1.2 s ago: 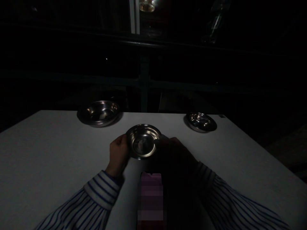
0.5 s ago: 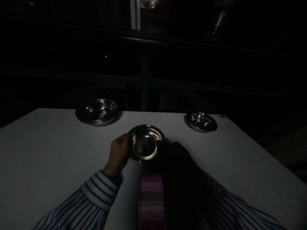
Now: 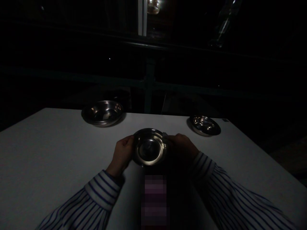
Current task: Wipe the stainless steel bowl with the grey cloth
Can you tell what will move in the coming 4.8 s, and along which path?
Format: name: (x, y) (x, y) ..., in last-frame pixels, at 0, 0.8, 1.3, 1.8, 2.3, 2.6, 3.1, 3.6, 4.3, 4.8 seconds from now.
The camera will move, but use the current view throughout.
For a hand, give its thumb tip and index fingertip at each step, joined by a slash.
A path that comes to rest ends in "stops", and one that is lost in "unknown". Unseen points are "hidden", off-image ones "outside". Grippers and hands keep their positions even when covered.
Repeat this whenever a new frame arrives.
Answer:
small stainless steel bowl: (150, 148) (149, 148) (148, 151) (151, 150) (146, 152) (148, 152) (142, 153) (141, 155) (143, 160) (149, 150)
grey cloth: (166, 138) (161, 132) (135, 132) (174, 149) (136, 135) (160, 134) (136, 133) (134, 136) (131, 143) (133, 146)
left hand: (136, 137)/(140, 139) (137, 135)/(141, 137) (137, 136)/(140, 140) (139, 137)/(142, 139) (138, 136)/(141, 141) (138, 136)/(141, 142) (128, 130)/(136, 143) (125, 130)/(136, 143) (124, 131)/(133, 141) (134, 141)/(140, 138)
right hand: (166, 144)/(164, 145) (161, 132)/(159, 135) (139, 134)/(134, 134) (171, 143)/(170, 149) (139, 135)/(134, 135) (158, 134)/(155, 134) (140, 136)/(138, 137) (135, 139)/(135, 139) (134, 148)/(131, 147) (135, 154)/(131, 153)

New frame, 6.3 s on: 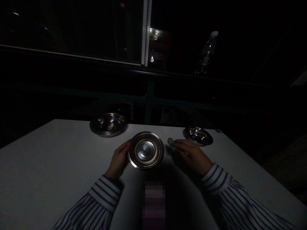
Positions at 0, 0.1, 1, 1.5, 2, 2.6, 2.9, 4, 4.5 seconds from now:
small stainless steel bowl: (146, 151) (146, 150) (152, 146) stops
grey cloth: (173, 147) (174, 150) (178, 144) (184, 146) (173, 135) (181, 138) (177, 136) (185, 139) (196, 132)
left hand: (132, 143)/(134, 139) (132, 143)/(134, 139) (131, 139)/(129, 139) (179, 134)/(177, 130) (168, 131)/(167, 132) (171, 127)/(167, 134) (174, 129)/(174, 133) (172, 133)/(169, 133) (196, 149)/(193, 140)
right hand: (177, 149)/(170, 146) (178, 147)/(171, 143) (179, 132)/(174, 130) (183, 134)/(177, 134) (174, 144)/(172, 126) (188, 133)/(183, 129) (181, 144)/(174, 140) (205, 123)/(200, 123) (205, 119)/(203, 118)

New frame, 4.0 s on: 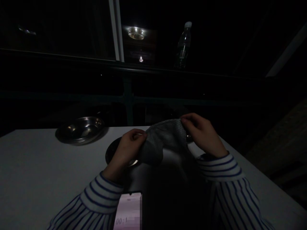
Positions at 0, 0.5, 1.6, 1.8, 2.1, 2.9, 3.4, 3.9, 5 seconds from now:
grey cloth: (163, 139) (173, 131) (153, 134) (160, 136) (160, 132) (152, 152) (157, 146) (156, 136) (149, 130)
left hand: (148, 134)/(147, 134) (172, 151)/(170, 140) (154, 128)/(156, 128) (160, 135)/(157, 127) (166, 145)/(162, 140) (157, 139)/(156, 136) (139, 129)/(136, 126) (128, 124)/(127, 120) unknown
right hand: (182, 119)/(179, 120) (182, 115)/(180, 115) (162, 138)/(155, 135) (162, 131)/(160, 130) (163, 128)/(161, 127) (161, 142)/(156, 143) (181, 126)/(178, 121) (188, 123)/(183, 118) (146, 145)/(141, 137)

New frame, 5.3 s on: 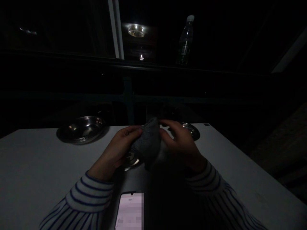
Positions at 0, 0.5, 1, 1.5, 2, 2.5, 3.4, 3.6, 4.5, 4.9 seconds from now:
small stainless steel bowl: (126, 153) (126, 153) (126, 153) (126, 153) (128, 152) (127, 150) (137, 150) (135, 149) (118, 151) (100, 152)
grey cloth: (148, 142) (151, 150) (148, 154) (159, 141) (161, 140) (160, 140) (152, 138) (147, 137) (139, 145) (136, 141)
left hand: (145, 131)/(146, 128) (150, 137)/(150, 135) (149, 135)/(149, 134) (142, 149)/(139, 152) (143, 160)/(138, 159) (141, 151)/(138, 152) (143, 133)/(142, 144) (142, 130)/(141, 141) (128, 133)/(132, 137) (119, 133)/(126, 135)
right hand: (159, 133)/(155, 125) (154, 140)/(151, 141) (153, 146)/(153, 144) (163, 137)/(156, 134) (165, 135)/(159, 132) (165, 135)/(160, 130) (152, 144)/(147, 136) (145, 149)/(141, 136) (132, 162)/(127, 143) (129, 164)/(119, 153)

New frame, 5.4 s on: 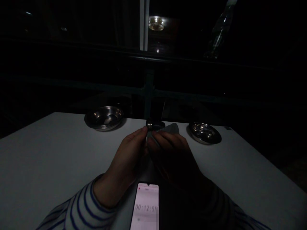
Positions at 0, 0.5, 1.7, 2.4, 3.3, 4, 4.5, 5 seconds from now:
small stainless steel bowl: (153, 138) (157, 139) (155, 139) (156, 139) (157, 143) (159, 137) (157, 139) (160, 145)
grey cloth: (163, 133) (165, 133) (162, 135) (162, 135) (159, 140) (164, 136) (164, 137) (165, 139)
left hand: (152, 129)/(157, 128) (154, 131)/(161, 131) (153, 128)/(160, 133) (157, 131)/(161, 133) (159, 134)/(168, 136) (156, 132)/(164, 135) (157, 133)/(162, 134) (164, 138)/(171, 138)
right hand: (154, 154)/(148, 140) (156, 153)/(152, 138) (155, 157)/(150, 141) (154, 157)/(150, 139) (157, 153)/(157, 136) (157, 154)/(155, 137) (154, 157)/(150, 142) (167, 142)/(166, 129)

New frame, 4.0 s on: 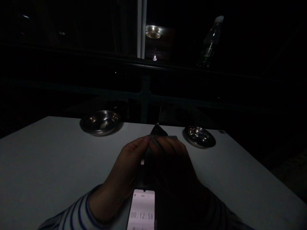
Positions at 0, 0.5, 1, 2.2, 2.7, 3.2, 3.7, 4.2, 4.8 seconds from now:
small stainless steel bowl: (154, 142) (152, 143) (155, 150) (155, 147) (154, 144) (153, 145) (157, 148) (150, 143) (155, 147)
grey cloth: (159, 140) (159, 141) (161, 143) (157, 144) (158, 142) (151, 147) (158, 147) (158, 142) (156, 144)
left hand: (152, 137)/(159, 139) (152, 137)/(157, 139) (159, 142)/(166, 142) (156, 139)/(161, 148) (153, 139)/(159, 143) (152, 139)/(157, 148) (159, 146)/(159, 151) (145, 138)/(154, 141) (156, 143)/(160, 147)
right hand: (153, 158)/(150, 141) (149, 161)/(145, 146) (162, 147)/(161, 133) (156, 154)/(155, 138) (152, 159)/(150, 143) (152, 160)/(150, 143) (164, 146)/(162, 135) (146, 165)/(141, 150) (154, 155)/(153, 139)

